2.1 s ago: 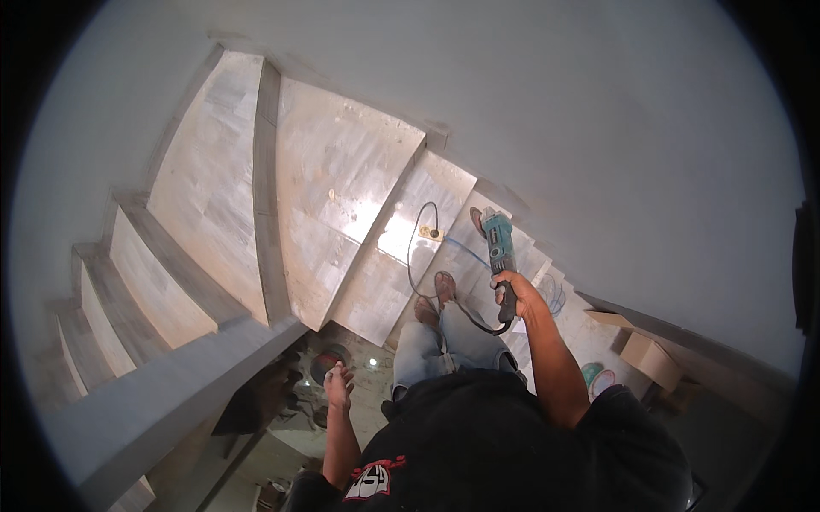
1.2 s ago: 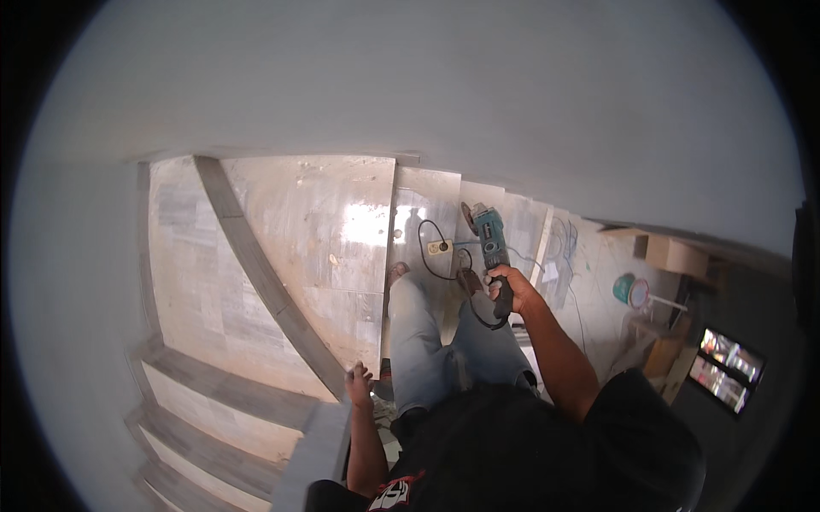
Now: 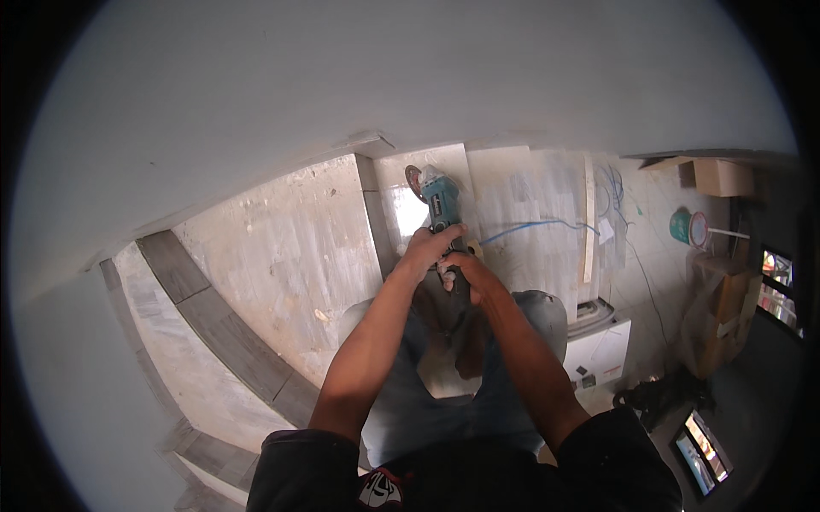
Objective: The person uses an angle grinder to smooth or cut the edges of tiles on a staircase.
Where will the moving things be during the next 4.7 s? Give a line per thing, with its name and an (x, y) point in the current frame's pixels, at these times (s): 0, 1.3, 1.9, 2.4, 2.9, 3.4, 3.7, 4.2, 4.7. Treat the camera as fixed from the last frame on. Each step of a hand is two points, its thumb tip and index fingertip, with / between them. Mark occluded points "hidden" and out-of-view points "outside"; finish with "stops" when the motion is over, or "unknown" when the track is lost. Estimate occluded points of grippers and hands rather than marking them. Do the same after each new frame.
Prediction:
teal corded angle grinder: (446, 223) (437, 207) (432, 207) (417, 210) (403, 212) (395, 212) stops
left hand: (463, 226)/(453, 243) (455, 203)/(445, 212) (444, 199)/(440, 206) (425, 199)/(427, 201) (410, 205)/(414, 209) (400, 205)/(404, 210) stops
right hand: (443, 260)/(440, 260) (436, 240)/(432, 239) (444, 261)/(465, 235) (442, 263)/(452, 247) (417, 270)/(432, 249) (404, 266)/(417, 250) stops

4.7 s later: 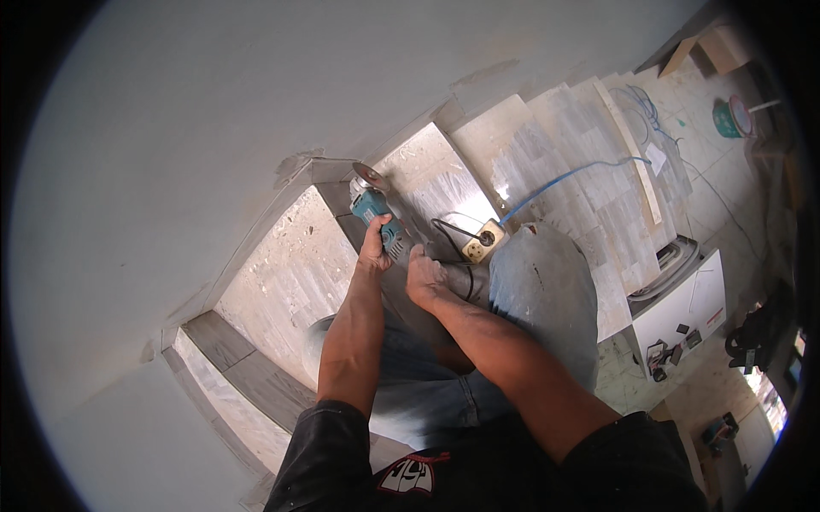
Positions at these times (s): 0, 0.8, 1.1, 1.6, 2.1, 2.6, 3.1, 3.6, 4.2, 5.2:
teal corded angle grinder: (383, 223) (381, 223) (380, 223) (379, 223) (383, 224) (405, 221) (419, 207) (425, 197) stops
left hand: (387, 215)/(400, 220) (384, 215)/(396, 218) (384, 215)/(397, 218) (384, 214)/(398, 218) (387, 217)/(400, 220) (416, 210)/(415, 214) (430, 198)/(427, 205) (437, 190)/(412, 203) (440, 184)/(416, 197) (437, 189)/(420, 199)
right hand: (412, 276)/(420, 256) (412, 274)/(418, 257) (412, 275)/(419, 256) (414, 274)/(418, 256) (415, 277)/(423, 257) (427, 276)/(446, 250) (429, 256)/(440, 257) (439, 238)/(448, 243) (441, 233)/(451, 240) (432, 241)/(450, 235)

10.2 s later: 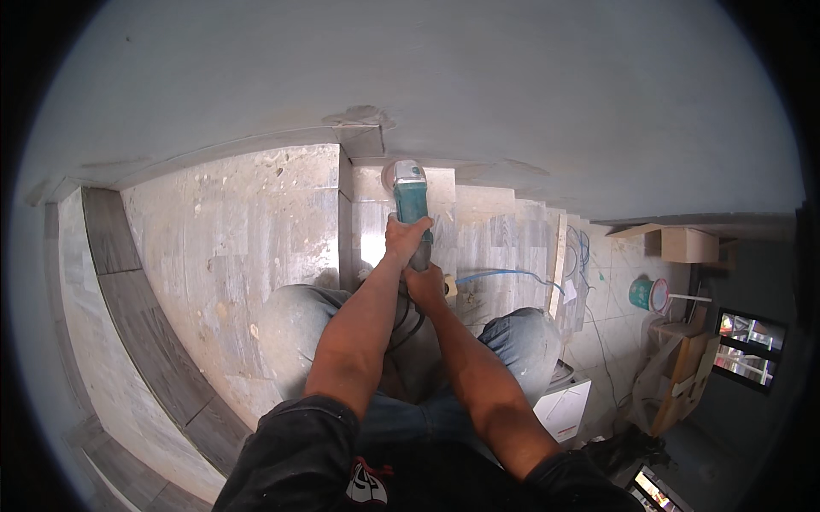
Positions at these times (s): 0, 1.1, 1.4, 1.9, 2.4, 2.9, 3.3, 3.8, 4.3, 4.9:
teal corded angle grinder: (414, 219) (430, 230) (436, 227) (439, 226) (454, 225) (493, 221) (505, 216) (494, 201) (482, 185) (481, 182)
right hand: (401, 266)/(413, 266) (400, 267)/(410, 275) (399, 261)/(412, 269) (393, 253)/(415, 261) (413, 240)/(421, 251) (464, 226)/(453, 229) (483, 206)/(477, 208) (470, 185)/(469, 188) (455, 162)/(453, 167) (454, 158)/(451, 163)

